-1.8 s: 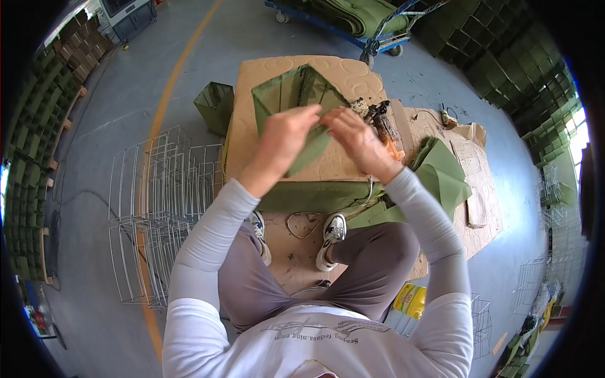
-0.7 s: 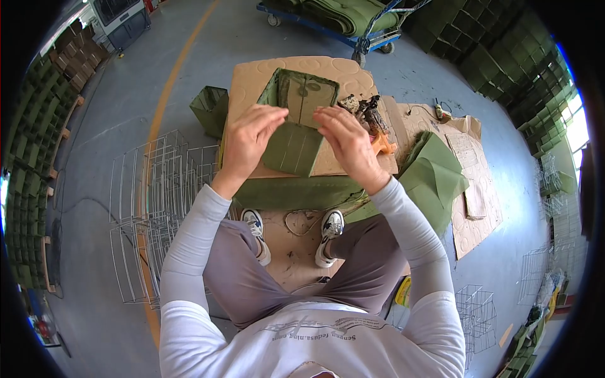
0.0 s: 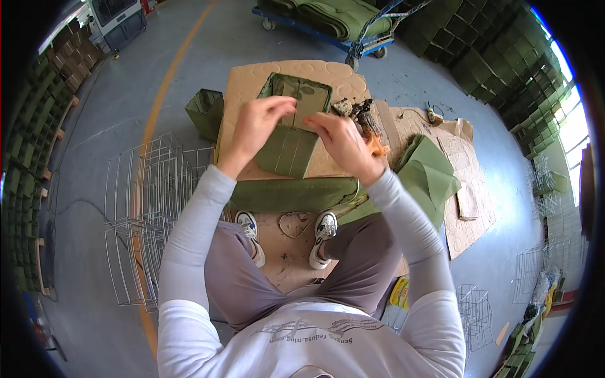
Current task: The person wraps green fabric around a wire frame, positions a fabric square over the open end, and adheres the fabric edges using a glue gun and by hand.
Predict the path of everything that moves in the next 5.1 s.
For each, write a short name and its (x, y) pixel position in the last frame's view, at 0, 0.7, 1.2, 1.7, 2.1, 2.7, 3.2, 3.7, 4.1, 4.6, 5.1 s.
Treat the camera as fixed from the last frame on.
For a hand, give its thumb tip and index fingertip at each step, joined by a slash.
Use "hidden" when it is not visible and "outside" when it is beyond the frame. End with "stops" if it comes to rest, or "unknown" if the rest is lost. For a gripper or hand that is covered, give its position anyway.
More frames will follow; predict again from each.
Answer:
green fabric-covered wire frame: (293, 123) (290, 111) (291, 115) (292, 115) (291, 114) (295, 128) (292, 134) (286, 148) stops
left hand: (291, 109)/(292, 100) (294, 136)/(292, 128) (292, 139)/(294, 126) (291, 136)/(290, 129) (289, 139)/(293, 126) (297, 162)/(299, 153) (275, 143)/(273, 125) (254, 111)/(246, 89) (254, 112)/(252, 91) (255, 110)/(251, 90) (261, 112)/(260, 87)
right hand: (313, 130)/(311, 124) (304, 138)/(303, 136) (309, 144)/(303, 132) (304, 137)/(306, 136) (307, 140)/(306, 133) (306, 164)/(311, 164) (302, 183)/(300, 177) (285, 204)/(284, 191) stops

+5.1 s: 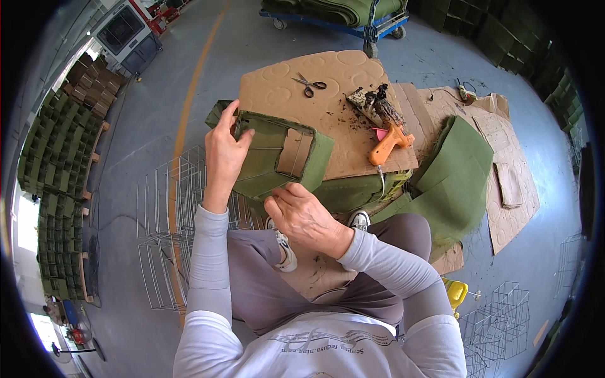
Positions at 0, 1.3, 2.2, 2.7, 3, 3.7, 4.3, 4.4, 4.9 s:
green fabric-covered wire frame: (282, 157) (282, 161) (279, 153) (273, 158) (272, 144) (273, 166) (284, 163) (285, 163) (278, 157)
left hand: (247, 124)/(240, 100) (238, 128)/(238, 104) (250, 115)/(252, 103) (239, 123)/(241, 121) (228, 127)/(228, 127) (236, 151)/(234, 150) (251, 151)/(250, 151) (249, 149)/(249, 144) (236, 138)/(236, 138)
right hand: (282, 218)/(276, 203) (281, 221)/(277, 207) (291, 215)/(288, 203) (304, 213)/(298, 202) (319, 179)/(314, 170) (331, 153)/(331, 129) (331, 133)/(335, 134) (329, 134)/(337, 136) (315, 127)/(322, 131)

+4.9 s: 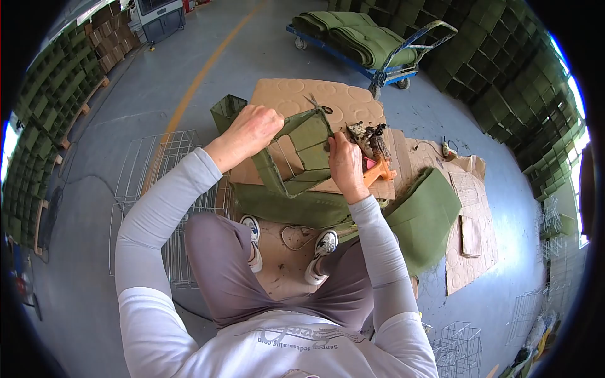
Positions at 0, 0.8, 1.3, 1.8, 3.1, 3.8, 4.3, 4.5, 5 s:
green fabric-covered wire frame: (295, 153) (309, 149) (305, 137) (300, 134) (311, 154) (317, 151) (308, 147) (307, 152) (306, 153)
left hand: (268, 126)/(269, 125) (290, 116)/(282, 103) (280, 117)/(272, 118) (281, 116)/(275, 115) (271, 153)/(271, 143) (289, 151)/(286, 134) (278, 158)/(277, 131) (277, 172)/(275, 143) (283, 151)/(269, 139)
right hand: (330, 139)/(334, 144) (339, 129)/(340, 127) (332, 126)/(337, 125) (327, 123)/(332, 127) (337, 150)/(344, 146) (348, 171)/(356, 175) (328, 180)/(326, 167) (336, 181)/(328, 169) (341, 142)/(339, 148)

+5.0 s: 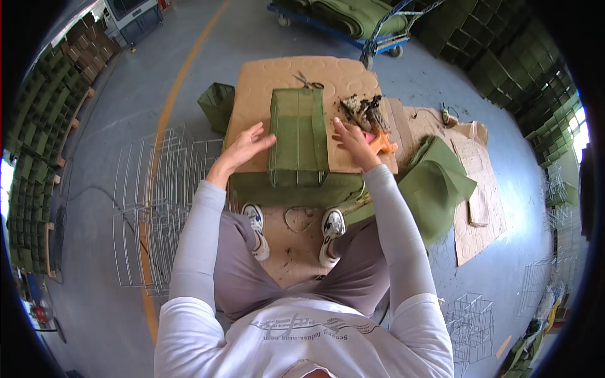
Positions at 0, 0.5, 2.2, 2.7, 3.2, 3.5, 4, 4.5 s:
green fabric-covered wire frame: (299, 135) (297, 103) stops
left hand: (273, 137)/(258, 125) (262, 97)/(265, 84) (337, 180)/(345, 157) (313, 189)/(320, 178) (305, 190)/(310, 178) (301, 180)/(302, 169) (284, 135)/(283, 135) (303, 134)/(303, 130)
right hand: (335, 120)/(334, 125) (327, 95)/(331, 81) (452, 219)/(437, 205) (383, 325)/(385, 326) (389, 298)/(391, 300) (395, 278)/(392, 285) (379, 223)/(378, 223) (369, 277)/(369, 282)

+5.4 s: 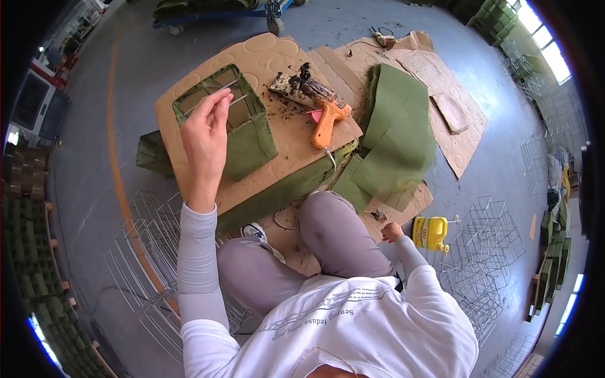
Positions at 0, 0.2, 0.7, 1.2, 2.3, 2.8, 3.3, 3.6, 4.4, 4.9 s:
green fabric-covered wire frame: (229, 123) (229, 123) (230, 128) (228, 125) (232, 128) (231, 129) (216, 109) (222, 126) (221, 118) (226, 120)
orange glue gun: (324, 105) (324, 105) (324, 105) (324, 105) (326, 87) (330, 86) (355, 74) (343, 82) (328, 96) (323, 137)
left hand: (235, 102)/(233, 94) (257, 122)/(257, 112) (249, 118)/(248, 113) (253, 120)/(253, 115) (187, 106)/(185, 100) (186, 107)/(183, 105) (172, 105)/(170, 103) (174, 116)/(171, 114) (173, 113)/(170, 111) (175, 112)/(175, 111)
right hand: (382, 230)/(381, 235) (377, 236)/(378, 241) (380, 231)/(377, 237) (351, 153)/(351, 158) (322, 116)/(324, 104) (321, 114)/(322, 99) (350, 101)/(345, 80) (346, 106)/(335, 88) (340, 127)/(327, 110) (334, 167)/(315, 141)

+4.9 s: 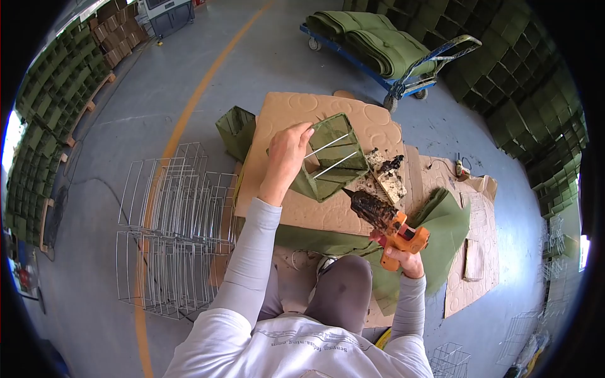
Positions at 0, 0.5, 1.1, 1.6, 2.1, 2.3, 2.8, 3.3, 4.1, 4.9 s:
orange glue gun: (389, 225) (386, 227) (378, 221) (377, 225) (364, 235) (363, 232) (362, 232) (361, 230) (367, 231) (361, 231)
right hand: (384, 250)/(382, 224) (384, 256)/(376, 226) (379, 252)/(372, 220) (378, 255)/(368, 226) (365, 267)/(360, 237) (364, 265)/(360, 234) (363, 262)/(358, 237) (362, 260)/(357, 240) (366, 261)/(361, 244) (361, 262)/(356, 241)

